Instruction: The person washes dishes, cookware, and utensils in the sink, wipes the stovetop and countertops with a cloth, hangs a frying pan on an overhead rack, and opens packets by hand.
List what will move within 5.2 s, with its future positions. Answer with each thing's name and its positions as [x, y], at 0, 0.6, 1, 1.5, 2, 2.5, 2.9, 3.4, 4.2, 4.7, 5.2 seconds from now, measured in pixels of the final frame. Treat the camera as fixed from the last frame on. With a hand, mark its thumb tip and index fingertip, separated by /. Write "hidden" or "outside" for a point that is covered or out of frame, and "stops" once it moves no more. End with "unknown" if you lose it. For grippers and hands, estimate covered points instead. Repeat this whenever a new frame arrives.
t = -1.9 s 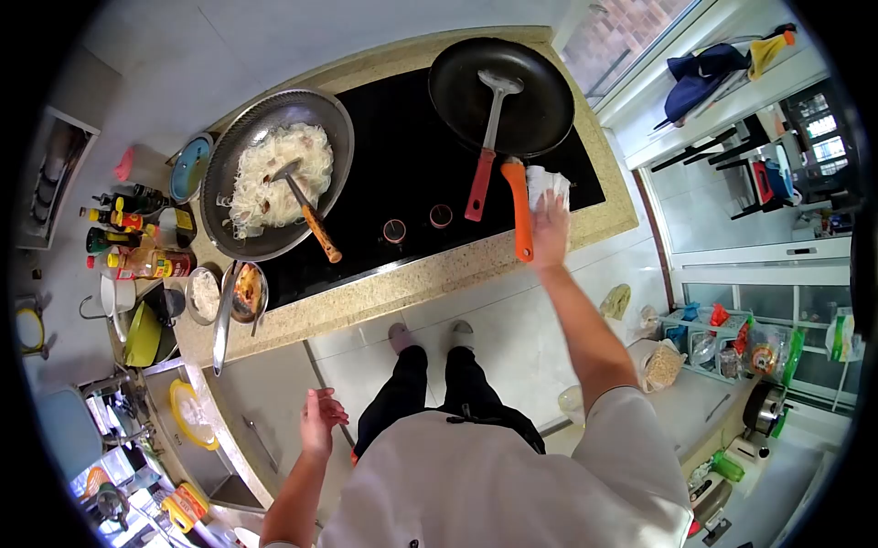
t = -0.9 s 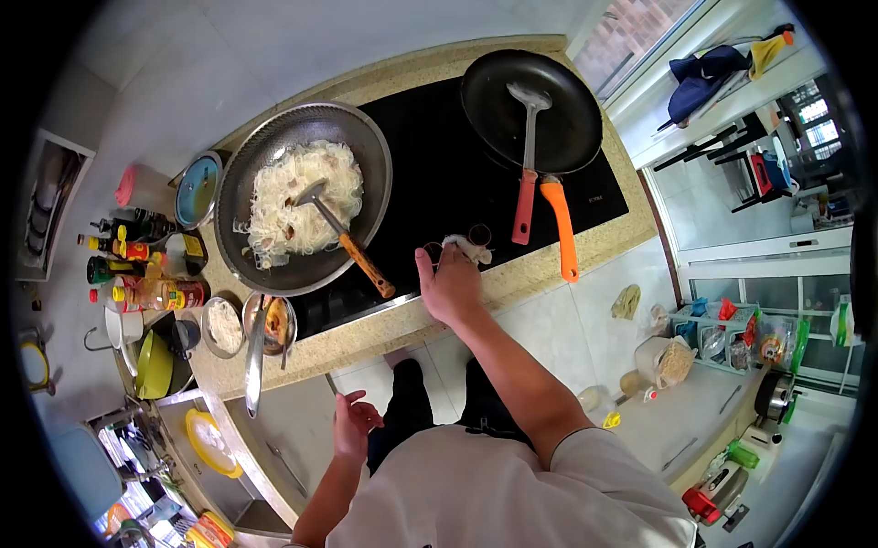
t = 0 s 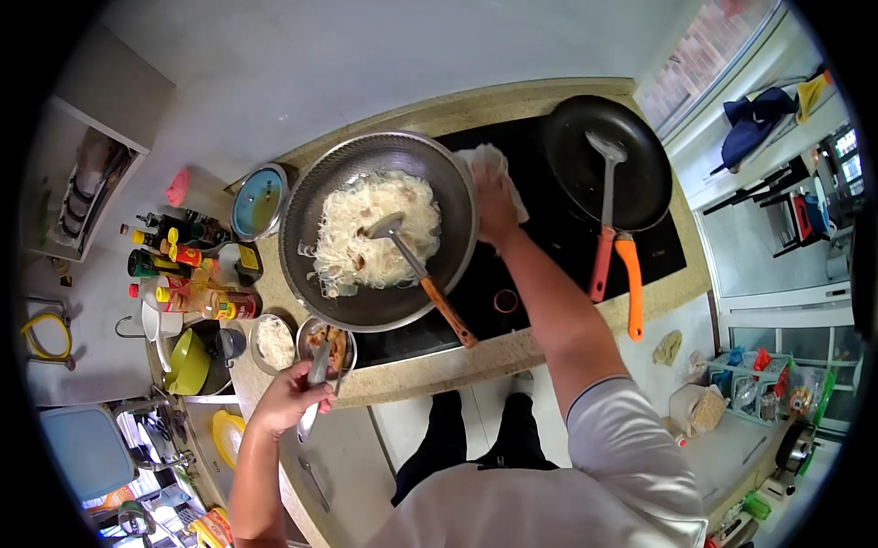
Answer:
white cleaning cloth: [491, 175] [467, 169] [470, 176] [441, 298] [459, 306] [457, 312] [394, 319] [334, 312] [359, 319] [405, 318] [329, 356]
steel wok of noodles: [379, 232] [308, 218] [249, 216] [349, 202] [380, 222] [372, 225] stops
steel bowl of orange food: [327, 348] [327, 348] [327, 348] [327, 348] [327, 348] [329, 343] [316, 356] [243, 360] [273, 314] [336, 296] [336, 296]
left hand: [333, 388]/[330, 375] [282, 414]/[269, 403] [247, 410]/[238, 403] [342, 368]/[336, 367] [399, 379]/[391, 381] [305, 374]/[307, 376] [292, 381]/[293, 372] [229, 384]/[230, 374] [253, 330]/[256, 322] [310, 326]/[318, 325] [263, 370]/[263, 359]
right hand: [463, 200]/[465, 172] [458, 202]/[449, 178] [459, 209]/[456, 182] [392, 340]/[420, 292] [422, 356]/[445, 306] [404, 358]/[430, 311] [355, 364]/[368, 328] [308, 340]/[315, 314] [322, 349]/[330, 322] [379, 356]/[390, 332] [302, 388]/[300, 365]

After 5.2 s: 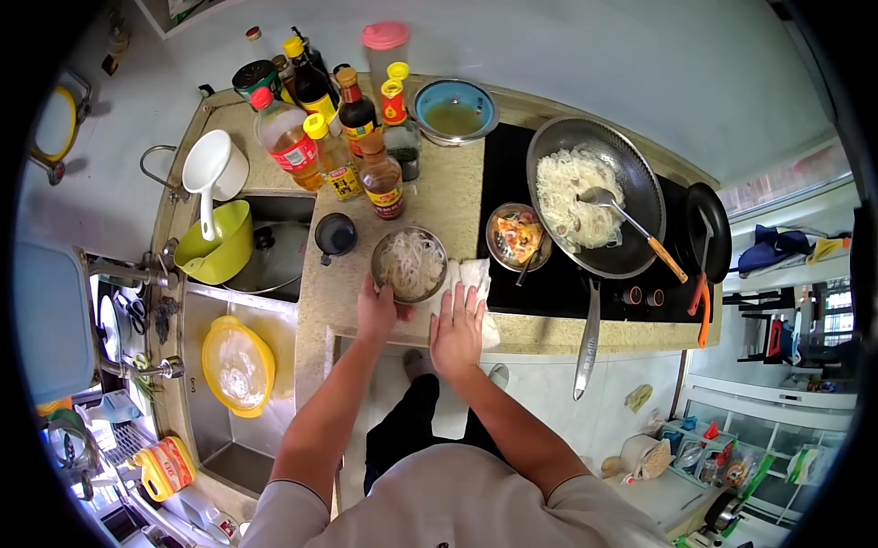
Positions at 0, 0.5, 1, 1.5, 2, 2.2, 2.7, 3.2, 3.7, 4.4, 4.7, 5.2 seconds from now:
white cleaning cloth: [469, 293] [446, 197] [438, 235] [438, 235] [438, 235] [438, 235] [438, 235] [438, 235] [438, 235] [438, 235] [428, 232] [438, 173]
small steel bowl of white noodles: [410, 263] [322, 354] [359, 304] [363, 299] stops
clear bottle with tan cap: [381, 179] [381, 179] [386, 171] [372, 144] [379, 125] [377, 128] [375, 120] stops
large plastic bottle with red cap and label: [287, 141] [287, 141] [287, 141] [283, 137] [295, 137] [296, 136] [188, 124] [186, 83] [229, 71] [241, 75] [241, 72] [240, 82]
clear bottle with yellow cap and label: [333, 159] [333, 159] [333, 159] [327, 152] [338, 143] [336, 142] [336, 139] [340, 143] [322, 128] stops
left hand: [388, 283]/[383, 271] [308, 376]/[309, 359] [336, 329]/[327, 317] [330, 182]/[271, 151] [325, 170]/[278, 146] [317, 164]/[282, 149] [226, 129]/[195, 128] [214, 87]/[186, 96] [244, 86]/[223, 90] [247, 92]/[251, 85] [240, 95]/[243, 94] [349, 243]/[313, 207]
right hand: [436, 318]/[449, 291] [409, 215]/[430, 187] [371, 211]/[427, 154] [354, 177]/[420, 131] [361, 155]/[417, 112] [352, 177]/[406, 131] [333, 171]/[384, 128] [335, 171]/[380, 152] [315, 156]/[338, 156] [339, 171]/[355, 166] [412, 196]/[429, 178] [404, 182]/[419, 158]

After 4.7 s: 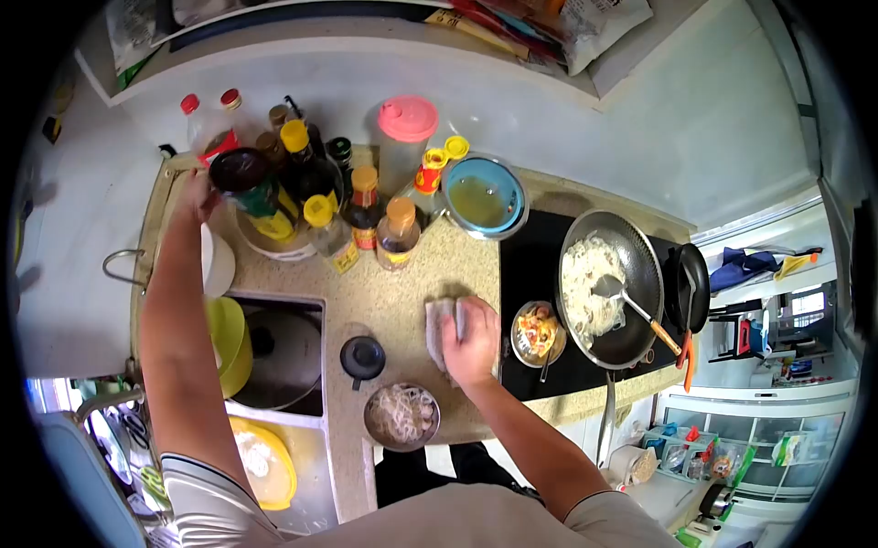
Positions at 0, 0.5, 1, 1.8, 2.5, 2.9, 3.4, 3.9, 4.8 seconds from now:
white cleaning cloth: [447, 332] [448, 261] [399, 300] [418, 341] [363, 297] [342, 326] [452, 343] [362, 444] [280, 468]
small steel bowl of white noodles: [402, 415] [402, 415] [402, 415] [402, 415] [402, 415] [386, 427] [313, 517] [346, 412] [398, 398]
large plastic bottle with red cap and label: [210, 134] [210, 153] stops
small dark gray cup: [362, 359] [365, 357] [357, 310] [415, 304] [450, 278] stops
left hand: [212, 167]/[214, 163] [388, 375]/[339, 337] [374, 336]/[343, 289] [427, 331]/[401, 282] [374, 443]/[353, 432] [372, 454]/[365, 441] [308, 535]/[305, 521] [336, 438]/[329, 420] [264, 516]/[265, 511]
right hand: [447, 317]/[464, 298] [425, 288]/[438, 260] [386, 339]/[374, 318] [432, 326]/[438, 308] [373, 341]/[356, 312] [357, 369]/[338, 360] [444, 397]/[439, 379] [341, 500]/[331, 482] [255, 486]/[251, 494]

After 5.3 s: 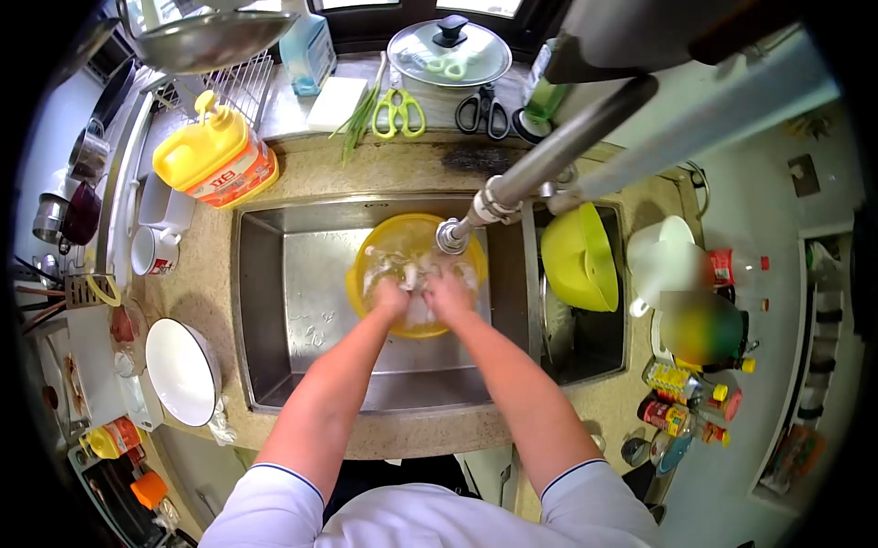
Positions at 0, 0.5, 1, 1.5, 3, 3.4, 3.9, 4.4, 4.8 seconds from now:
white cleaning cloth: [416, 285] [398, 286] [416, 292] [394, 294] hidden [375, 318] [396, 346] [372, 369] [384, 371]
small steel bowl of white noodles: [583, 455] [583, 455] [583, 455] [583, 455] [583, 455] [583, 455] [583, 455] [583, 455] [607, 459]
left hand: [411, 289]/[405, 289] [402, 276]/[406, 282] [399, 274]/[405, 272] [375, 287]/[398, 288] [379, 335]/[375, 328] [387, 364]/[382, 338] [398, 323]/[397, 332] [370, 369]/[376, 361] [374, 374]/[382, 363]
right hand: [426, 289]/[427, 275] [385, 297]/[394, 293] [422, 285]/[427, 267] [377, 293]/[393, 283] [399, 331]/[404, 328] [394, 339]/[409, 298] [394, 372]/[412, 359] [555, 443]/[541, 431] [586, 466]/[586, 456]

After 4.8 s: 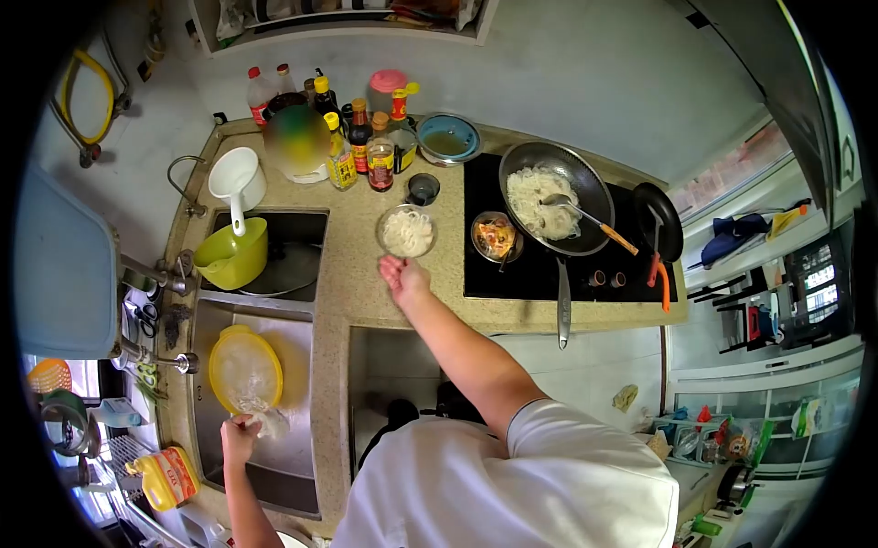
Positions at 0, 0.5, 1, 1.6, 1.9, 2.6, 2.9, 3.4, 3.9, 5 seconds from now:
white cleaning cloth: [266, 421] [262, 368] [261, 331] [339, 282] [349, 284] [338, 288] stops
black frying pan with orange handle: [657, 222] [657, 222] [657, 222] [657, 222] [657, 222] [670, 226] [682, 186] [349, 289] [239, 420] [231, 368]
metal spatula with red handle: [656, 248] [656, 248] [656, 248] [656, 248] [656, 248] [656, 248] [673, 225] [394, 333] [282, 435] [251, 388]
small steel bowl of white noodles: [406, 232] [416, 214] stops
left hand: [258, 428]/[253, 421] [255, 372]/[238, 352] [234, 334]/[232, 328] [333, 298]/[338, 298] [347, 308]/[338, 288] [665, 311]/[666, 309] [648, 293]/[649, 296] [441, 409]/[455, 378] [314, 462]/[317, 458] [285, 415]/[287, 412]
right hand: [403, 257]/[390, 259] [273, 374]/[265, 356] [276, 315]/[280, 320] [354, 309]/[341, 287] [425, 312]/[425, 295] [670, 278]/[670, 284] [702, 275]/[701, 281] [461, 412]/[455, 424] [338, 487]/[341, 478] [277, 437]/[255, 406]

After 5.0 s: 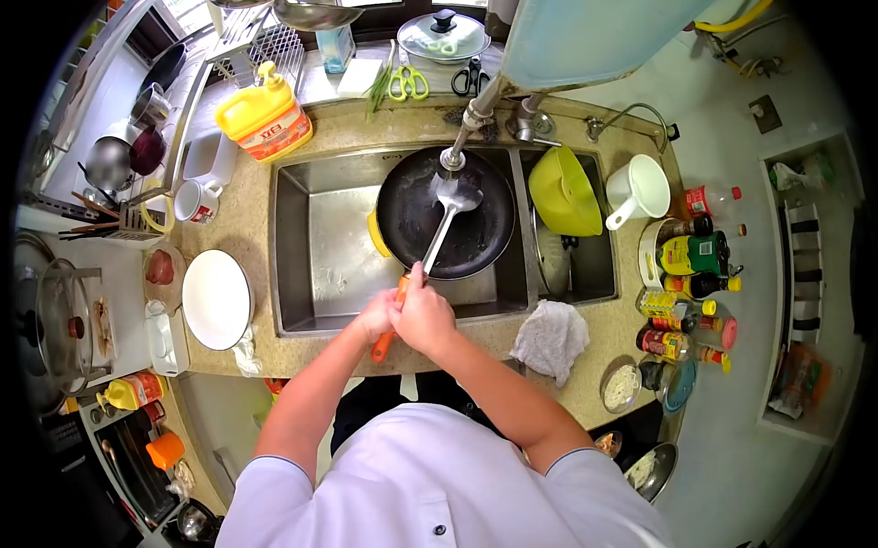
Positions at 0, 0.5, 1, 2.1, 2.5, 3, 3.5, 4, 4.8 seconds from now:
black frying pan with orange handle: [446, 212] [444, 203] [438, 207] [383, 213] [386, 212] [391, 207] [413, 210] [438, 211] [430, 227]
metal spatula with red handle: [434, 249] [465, 281] [452, 263] [399, 262] [378, 277] [381, 259] [408, 258] [443, 264] [489, 286]
yellow plastic basin: [380, 232] [380, 232] [380, 232] [380, 232] [466, 220] [363, 276] [337, 265] stops
left hand: [415, 304]/[418, 303] [403, 295]/[400, 292] [400, 296]/[392, 295] [351, 306]/[340, 304] [347, 308]/[342, 309] [354, 304]/[344, 304] [380, 300]/[368, 298] [404, 296]/[391, 294] [390, 306]/[377, 303]
right hand: [393, 309]/[421, 270] [501, 337]/[494, 303] [486, 303]/[473, 277] [430, 296]/[419, 270] [462, 240]/[473, 231] [409, 263]/[411, 254] [446, 292]/[457, 273] [473, 311]/[468, 286] [511, 332]/[509, 308]

